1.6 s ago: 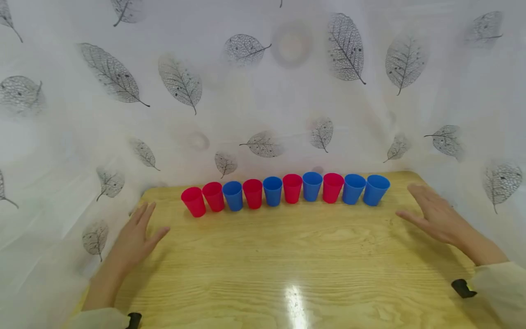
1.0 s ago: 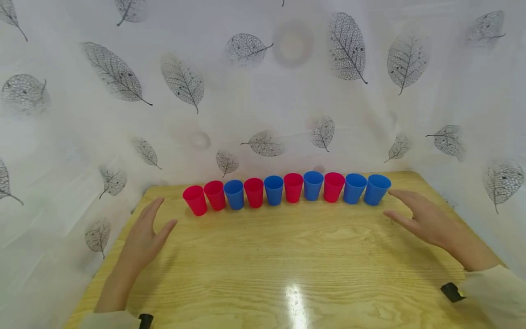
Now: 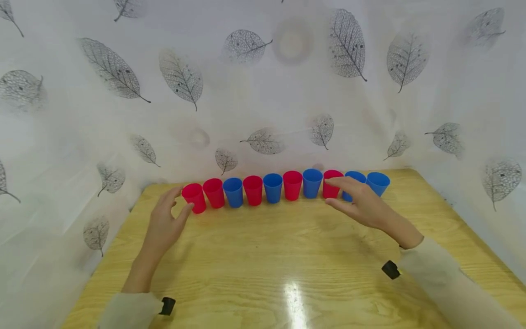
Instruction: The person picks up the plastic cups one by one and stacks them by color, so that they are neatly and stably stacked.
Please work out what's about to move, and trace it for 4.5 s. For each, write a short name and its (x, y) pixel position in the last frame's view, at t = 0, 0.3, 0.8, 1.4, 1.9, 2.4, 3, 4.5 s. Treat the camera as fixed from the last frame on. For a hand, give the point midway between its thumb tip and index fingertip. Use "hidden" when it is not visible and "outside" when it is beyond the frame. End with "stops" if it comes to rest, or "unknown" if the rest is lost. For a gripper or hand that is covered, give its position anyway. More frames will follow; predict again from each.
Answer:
red plastic cup: (331, 184) (331, 184) (331, 184) (331, 184) (331, 184) (332, 185) (333, 187) (329, 215)
red plastic cup: (293, 186) (293, 186) (293, 186) (293, 186) (293, 186) (294, 185) (296, 188) (297, 209)
left hand: (187, 197) (211, 188) (255, 179) (285, 174) (294, 176) (296, 177) (298, 182) (299, 206)
right hand: (328, 194) (327, 184) (330, 177) (332, 174) (334, 176) (331, 178) (331, 182) (328, 212)

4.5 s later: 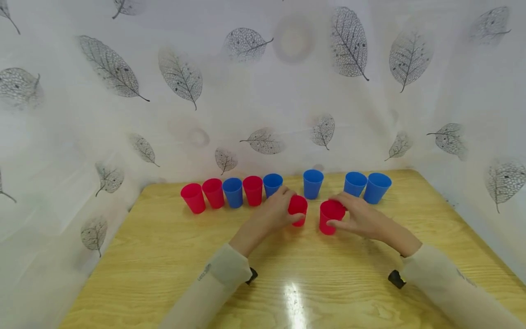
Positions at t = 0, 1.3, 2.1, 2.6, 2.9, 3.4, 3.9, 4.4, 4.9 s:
red plastic cup: (330, 217) (321, 243) (309, 240) (306, 237) (304, 235) (304, 239) stops
red plastic cup: (298, 210) (282, 224) (270, 212) (275, 201) (285, 201) (303, 207) (305, 214) (307, 219) (305, 228)
left hand: (300, 206) (285, 217) (271, 203) (275, 192) (285, 191) (305, 197) (308, 206) (310, 212) (307, 211)
right hand: (328, 213) (319, 239) (306, 239) (303, 237) stops

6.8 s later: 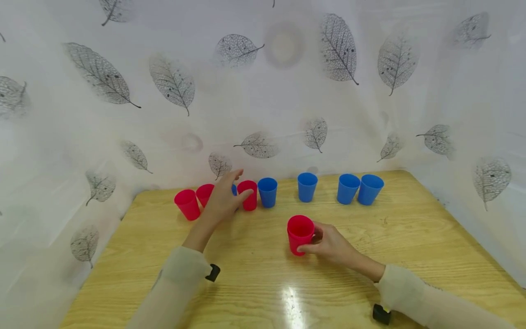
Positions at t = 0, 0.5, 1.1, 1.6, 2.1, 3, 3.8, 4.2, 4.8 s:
red plastic cup: (248, 195) (248, 195) (248, 196) (247, 195) (246, 185) (245, 193) (263, 205) (277, 206) (295, 205)
left hand: (247, 181) (247, 185) (248, 188) (248, 187) (245, 178) (244, 184) (263, 195) (276, 195) (295, 196)

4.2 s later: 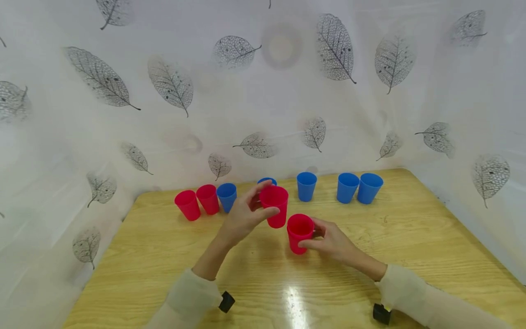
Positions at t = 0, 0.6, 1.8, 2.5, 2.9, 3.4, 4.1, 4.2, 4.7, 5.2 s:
red plastic cup: (275, 206) (293, 205) (300, 225) stops
left hand: (275, 195) (293, 195) (291, 210) (235, 209) (195, 206) (167, 204) (166, 204) (169, 203) (180, 200) (186, 196)

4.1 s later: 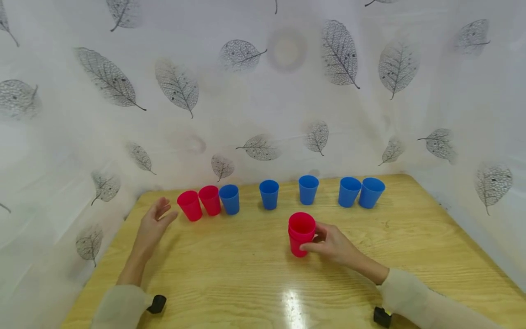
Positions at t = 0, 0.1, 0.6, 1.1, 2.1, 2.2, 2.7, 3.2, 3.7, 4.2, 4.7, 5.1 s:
red plastic cup: (190, 206) (190, 206) (190, 205) (190, 205) (185, 213) (189, 214) (204, 216) (219, 219) (242, 213) (261, 207) (285, 201) (297, 204)
left hand: (169, 203) (172, 203) (182, 200) (189, 196) (185, 204) (189, 205) (206, 209) (222, 211) (244, 204) (265, 199) (289, 192) (302, 195)

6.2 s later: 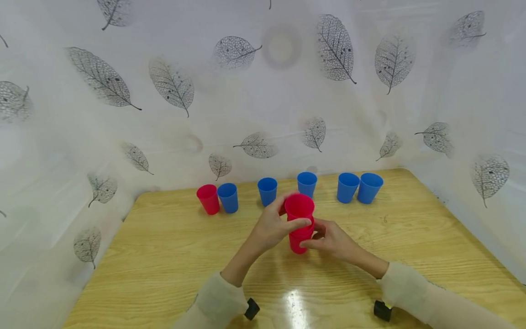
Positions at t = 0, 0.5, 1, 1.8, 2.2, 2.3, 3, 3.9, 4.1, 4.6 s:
left hand: (305, 206) (300, 206) (282, 205) (255, 206) (233, 210) (226, 210) (197, 204) (200, 196) (202, 194) (204, 192)

